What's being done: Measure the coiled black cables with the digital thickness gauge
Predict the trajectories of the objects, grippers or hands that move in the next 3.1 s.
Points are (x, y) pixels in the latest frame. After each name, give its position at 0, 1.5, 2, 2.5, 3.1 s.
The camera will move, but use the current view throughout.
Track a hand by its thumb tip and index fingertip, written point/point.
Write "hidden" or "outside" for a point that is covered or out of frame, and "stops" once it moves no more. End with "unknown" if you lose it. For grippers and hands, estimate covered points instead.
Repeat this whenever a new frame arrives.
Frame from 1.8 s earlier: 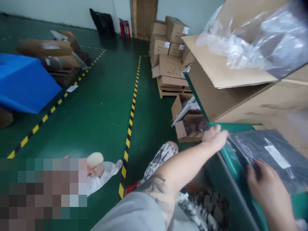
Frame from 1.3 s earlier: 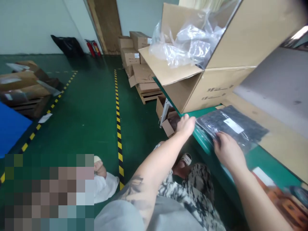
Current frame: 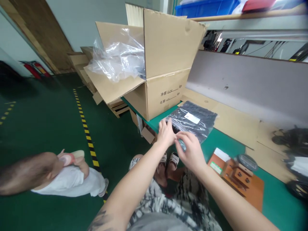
clear plastic bag of black cables: (192, 121) (200, 125) (202, 125) (196, 126) (185, 127)
left hand: (180, 132)/(171, 119) (183, 129)/(171, 121) (181, 129)/(170, 117) (178, 130)/(163, 121) (170, 132)/(162, 121)
right hand: (177, 141)/(175, 137) (184, 192)/(180, 197) (186, 191)/(182, 194) (178, 173)/(172, 166) (169, 149)/(170, 136)

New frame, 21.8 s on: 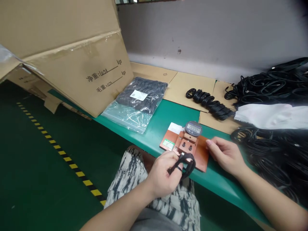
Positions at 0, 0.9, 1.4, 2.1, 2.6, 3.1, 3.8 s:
left hand: (182, 164)/(176, 177) (181, 165)/(173, 174) (182, 164)/(175, 176) (180, 165)/(171, 172) stops

